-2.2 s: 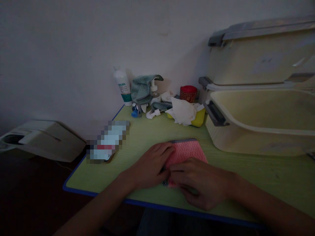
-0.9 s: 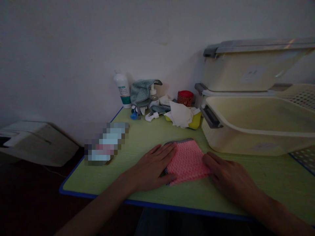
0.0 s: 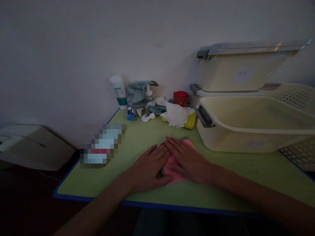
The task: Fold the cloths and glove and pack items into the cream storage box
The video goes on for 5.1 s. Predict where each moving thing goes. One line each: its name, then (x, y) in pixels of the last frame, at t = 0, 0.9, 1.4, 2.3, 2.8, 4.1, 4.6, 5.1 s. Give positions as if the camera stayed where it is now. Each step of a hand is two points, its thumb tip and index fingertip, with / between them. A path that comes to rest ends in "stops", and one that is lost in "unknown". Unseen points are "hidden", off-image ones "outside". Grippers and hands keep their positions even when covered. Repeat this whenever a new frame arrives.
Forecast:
pink patterned cloth with dark trim: (176, 161) (170, 157) (174, 154) (174, 152) (174, 152) (174, 149) stops
left hand: (173, 178)/(174, 151) (175, 178)/(161, 154) (162, 152)/(162, 154) (167, 157)/(167, 160) (163, 170)/(165, 167) (164, 164)/(165, 161) stops
right hand: (166, 166)/(165, 143) (182, 176)/(178, 170) (186, 155)/(184, 153) (187, 173)/(184, 175) (188, 174)/(186, 177) (190, 165)/(191, 173) (188, 167)/(190, 172) (189, 165)/(189, 170)

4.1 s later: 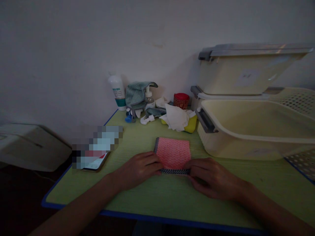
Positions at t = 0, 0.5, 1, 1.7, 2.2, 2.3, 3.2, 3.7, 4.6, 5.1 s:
pink patterned cloth with dark trim: (173, 155) (173, 155) (173, 155) (171, 155) (173, 164) (173, 167) (173, 165) stops
left hand: (162, 171)/(163, 168) (160, 171)/(164, 168) (161, 170)/(162, 167) (161, 167)/(163, 167) (160, 166)/(161, 168) (161, 160)/(160, 166) (160, 152)/(162, 155) (158, 152)/(162, 153) (159, 153)/(164, 153) (159, 152)/(164, 156)
right hand: (190, 173)/(191, 182) (188, 175)/(190, 180) (189, 172)/(188, 178) (184, 176)/(180, 172) (185, 169)/(185, 175) (185, 162)/(189, 172) (182, 154)/(183, 160) (180, 154)/(180, 157) (181, 157)/(171, 153) (180, 157)/(172, 156)

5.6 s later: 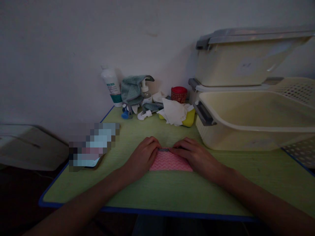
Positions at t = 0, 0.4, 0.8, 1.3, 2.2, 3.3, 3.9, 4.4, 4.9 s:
pink patterned cloth with dark trim: (169, 161) (169, 161) (169, 160) (169, 160) (165, 160) (169, 136) (170, 137) stops
left hand: (156, 148)/(162, 151) (158, 148)/(166, 149) (157, 150)/(166, 149) (156, 149)/(167, 149) (158, 151)/(165, 141) (171, 145)/(168, 125) (171, 147)/(166, 126) (174, 149)/(171, 130) (174, 150)/(171, 131)
right hand: (177, 155)/(167, 151) (177, 155)/(167, 150) (178, 154)/(168, 150) (178, 154)/(168, 149) (168, 186)/(164, 150) (167, 149)/(168, 126) (169, 150)/(170, 128) (165, 152)/(168, 129) (164, 152)/(168, 130)

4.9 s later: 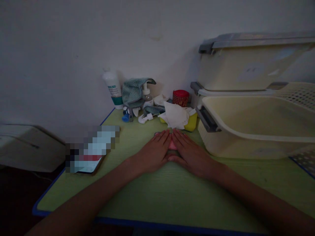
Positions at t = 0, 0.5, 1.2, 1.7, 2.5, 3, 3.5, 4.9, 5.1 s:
pink patterned cloth with dark trim: (172, 144) (172, 143) (171, 141) (172, 136) (171, 133) (172, 133) (173, 133) (286, 83) (267, 95)
left hand: (175, 156)/(172, 135) (176, 155)/(172, 135) (172, 150)/(170, 133) (165, 137)/(166, 134) (162, 125)/(159, 130) (161, 124)/(160, 130) (164, 124)/(161, 129) (248, 92)/(242, 90) (250, 106)/(235, 92)
right hand: (166, 158)/(169, 134) (167, 156)/(169, 134) (178, 147)/(171, 134) (182, 137)/(176, 135) (176, 135)/(180, 133) (178, 132)/(179, 135) (179, 131)/(179, 134) outside (297, 76)/(300, 75)

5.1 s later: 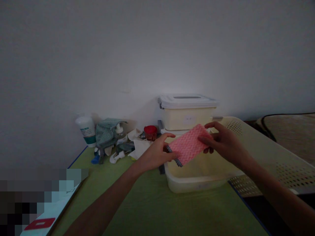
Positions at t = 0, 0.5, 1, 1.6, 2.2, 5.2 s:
pink patterned cloth with dark trim: (189, 145) (185, 147) (186, 166) (185, 169) (185, 170) hidden
left hand: (180, 154)/(176, 138) (184, 157)/(176, 131) (175, 143)/(179, 139) (180, 148)/(181, 145) (182, 149)/(182, 147) (181, 150)/(183, 148)
right hand: (196, 136)/(203, 131) (189, 139)/(190, 141) (183, 156)/(182, 156) (187, 165)/(194, 169) (189, 168)/(187, 168) unknown

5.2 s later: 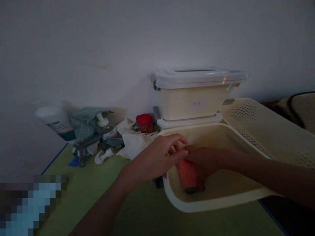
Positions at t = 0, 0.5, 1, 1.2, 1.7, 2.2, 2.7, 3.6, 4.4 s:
thin white cloth: (134, 144) (134, 144) (134, 144) (134, 144) (134, 144) (134, 144) (138, 148) (144, 150) (144, 150)
left hand: (188, 152)/(190, 147) (190, 154)/(191, 149) (189, 152)/(191, 149) (186, 149)/(188, 148) (143, 141)/(145, 136) (130, 151)/(128, 135) (130, 153)/(132, 153) (121, 148)/(125, 139) (135, 134)/(137, 130)

